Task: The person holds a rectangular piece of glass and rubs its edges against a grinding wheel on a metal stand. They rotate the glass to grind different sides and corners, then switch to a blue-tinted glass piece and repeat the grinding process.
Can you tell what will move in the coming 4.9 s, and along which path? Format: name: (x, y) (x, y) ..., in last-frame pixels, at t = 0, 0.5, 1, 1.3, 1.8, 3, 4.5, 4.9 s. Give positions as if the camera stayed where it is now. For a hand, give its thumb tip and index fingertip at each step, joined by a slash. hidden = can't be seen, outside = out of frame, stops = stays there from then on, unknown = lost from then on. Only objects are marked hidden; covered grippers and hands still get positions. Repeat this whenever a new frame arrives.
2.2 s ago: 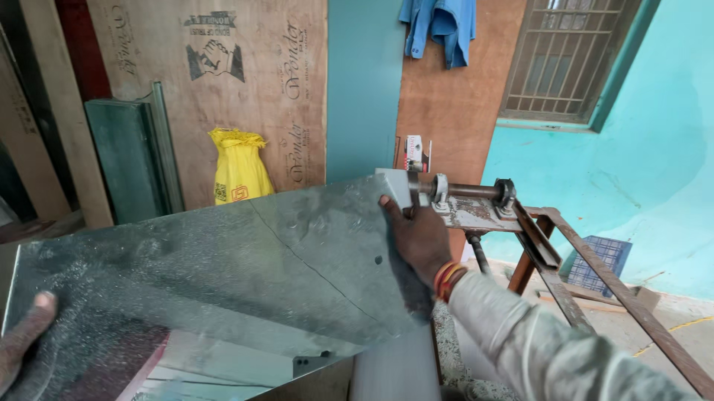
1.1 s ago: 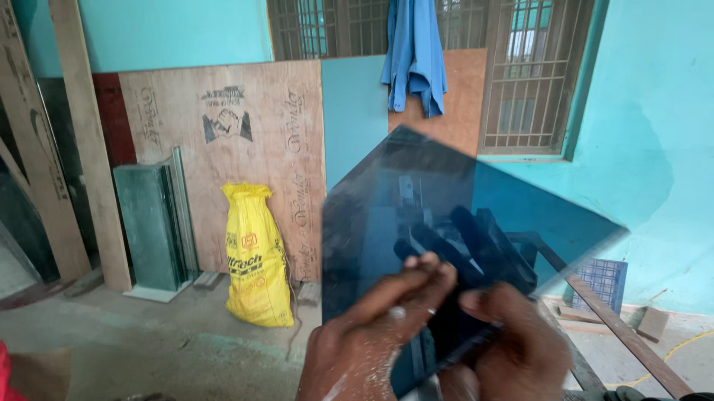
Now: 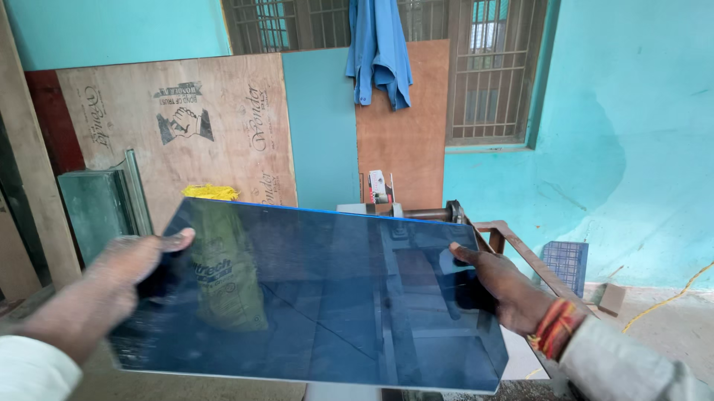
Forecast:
blue-tinted reflective glass pane with clipped corners: (318, 292) (439, 283) (431, 286) (429, 287) (427, 285) (422, 284) (267, 295) (240, 304)
left hand: (192, 233)/(184, 252) (315, 247)/(304, 270) (313, 251)/(302, 276) (311, 254)/(301, 278) (312, 254)/(303, 276) (301, 255)/(296, 275) (142, 275)/(136, 300) (110, 278)/(124, 301)
right hand: (458, 246)/(459, 264) (536, 214)/(561, 264) (532, 222)/(552, 271) (524, 223)/(546, 270) (521, 223)/(546, 265) (515, 221)/(539, 259) (380, 230)/(387, 264) (357, 232)/(368, 262)

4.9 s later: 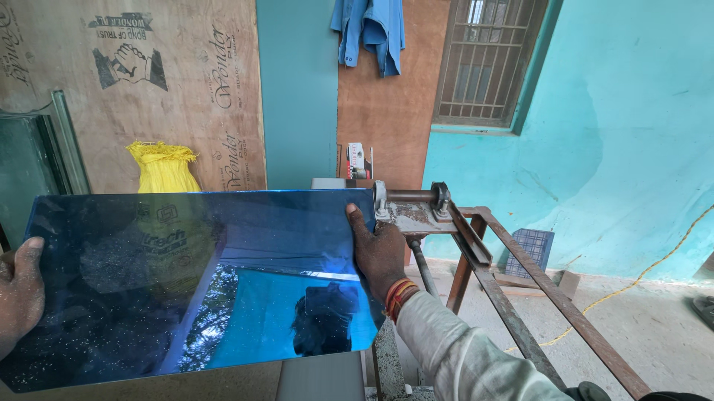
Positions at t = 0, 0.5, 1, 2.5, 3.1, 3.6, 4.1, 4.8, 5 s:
blue-tinted reflective glass pane with clipped corners: (203, 281) (196, 281) (297, 280) (267, 271) (184, 283) (226, 280) (339, 263) (412, 260) (380, 257)
left hand: (36, 241)/(56, 269) (28, 248)/(39, 283) (167, 237)/(154, 283) (95, 255)/(100, 289) outside (50, 254)/(47, 280) (195, 227)/(192, 248) (268, 222)/(270, 244) (230, 222)/(235, 241)
right hand: (349, 208)/(358, 242) (341, 210)/(351, 249) (412, 226)/(424, 262) (419, 190)/(425, 234) (354, 192)/(361, 237) (378, 195)/(382, 230) (469, 203)/(468, 232) (542, 194)/(541, 235) (518, 191)/(512, 233)

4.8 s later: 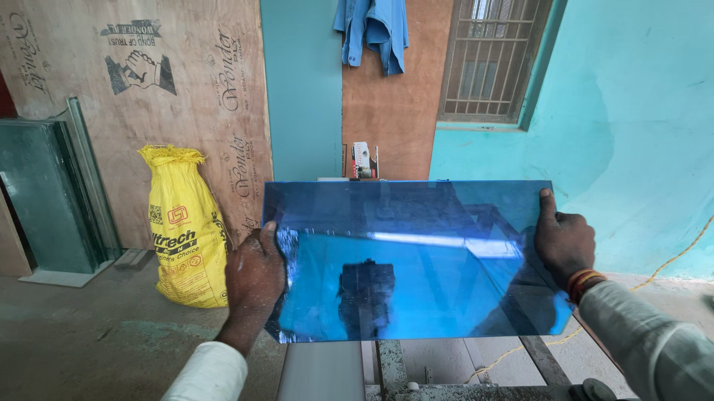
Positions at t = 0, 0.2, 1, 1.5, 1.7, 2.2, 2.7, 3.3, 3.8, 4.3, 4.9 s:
blue-tinted reflective glass pane with clipped corners: (413, 258) (381, 255) (208, 284) (381, 276) (443, 272) (363, 193) (299, 136) (298, 202) (288, 236) (292, 221) (305, 244)
left hand: (268, 222)/(272, 244) (231, 223)/(237, 241) (29, 252)/(31, 298) (237, 242)/(236, 266) (293, 234)/(290, 255) (142, 182)/(240, 173) (263, 189)/(224, 179) (248, 225)/(230, 226) (240, 248)/(220, 268) (244, 235)/(237, 256) (253, 246)/(234, 263)
right hand: (546, 189)/(545, 231) (520, 187)/(515, 230) (363, 207)/(371, 234) (489, 214)/(500, 248) (548, 210)/(572, 257) (526, 217)/(513, 248) (452, 221)/(425, 218) (418, 222)/(394, 225) (394, 229)/(398, 240) (412, 222)/(401, 255) (411, 234)/(405, 273)

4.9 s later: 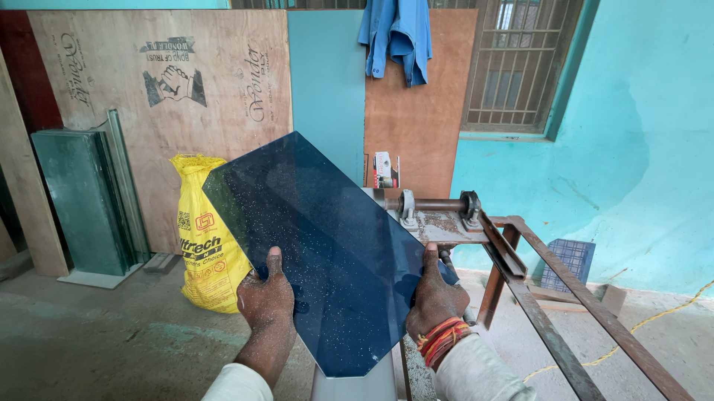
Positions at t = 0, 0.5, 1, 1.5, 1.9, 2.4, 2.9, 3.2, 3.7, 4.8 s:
blue-tinted reflective glass pane with clipped corners: (326, 251) (321, 220) (317, 209) (319, 205) (323, 217) (330, 245) (333, 232) (341, 195) (379, 203) (385, 216)
left hand: (275, 252)/(256, 267) (275, 236)/(257, 250) (272, 232)/(273, 241) (273, 229)/(273, 247) (278, 234)/(271, 242) (281, 250)/(270, 263) (275, 240)/(274, 250) (284, 203)/(290, 234) (320, 194)/(308, 221) (326, 223)/(307, 235)
right hand: (431, 243)/(424, 282) (439, 237)/(424, 255) (447, 234)/(426, 247) (448, 235)/(424, 251) (445, 234)/(431, 257) (442, 245)/(433, 284) (437, 243)/(427, 259) (436, 243)/(447, 237) (411, 233)/(423, 257) (411, 241)/(424, 270)

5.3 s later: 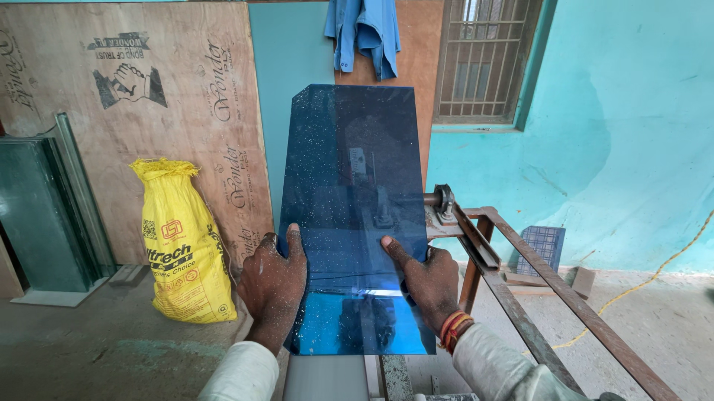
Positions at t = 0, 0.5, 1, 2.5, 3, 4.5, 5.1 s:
blue-tinted reflective glass pane with clipped corners: (355, 217) (354, 223) (351, 215) (299, 231) (295, 232) (297, 216) (341, 212)
left hand: (295, 231)/(276, 245) (293, 232)/(274, 248) (290, 231)/(276, 250) (239, 236)/(218, 251) (234, 239)/(214, 253) (235, 229)/(217, 248) (282, 228)/(262, 241)
right hand: (386, 245)/(401, 275) (386, 244)/(405, 281) (387, 242)/(402, 276) (341, 245)/(346, 275) (337, 245)/(342, 276) (348, 238)/(356, 274) (392, 240)/(401, 268)

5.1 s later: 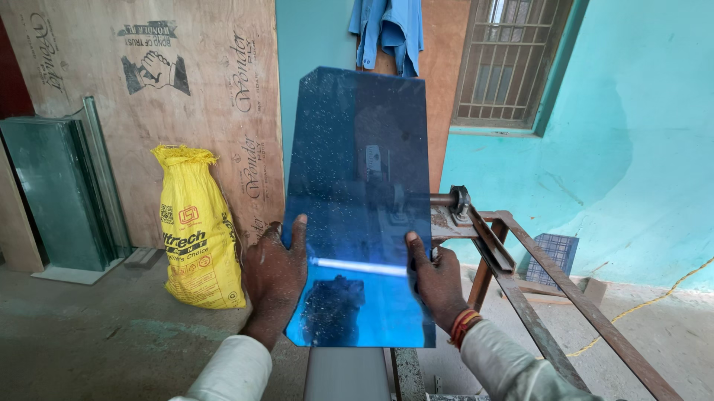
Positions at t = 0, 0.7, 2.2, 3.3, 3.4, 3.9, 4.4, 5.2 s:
blue-tinted reflective glass pane with clipped corners: (360, 207) (341, 247) (368, 196) (401, 144) (394, 175) (331, 261) (267, 283) (250, 275)
left hand: (303, 220)/(281, 232) (287, 244)/(265, 259) (304, 225)/(283, 239) (239, 145)/(137, 86) (220, 137)/(79, 34) (159, 229)/(156, 257) (115, 257)/(106, 283) (125, 240)/(94, 276)
right hand: (410, 238)/(417, 267) (389, 255)/(397, 286) (428, 242)/(430, 280) (503, 104)/(549, 168) (486, 109)/(542, 163) (408, 169)/(471, 127) (404, 220)/(412, 244) (371, 225)/(394, 252)

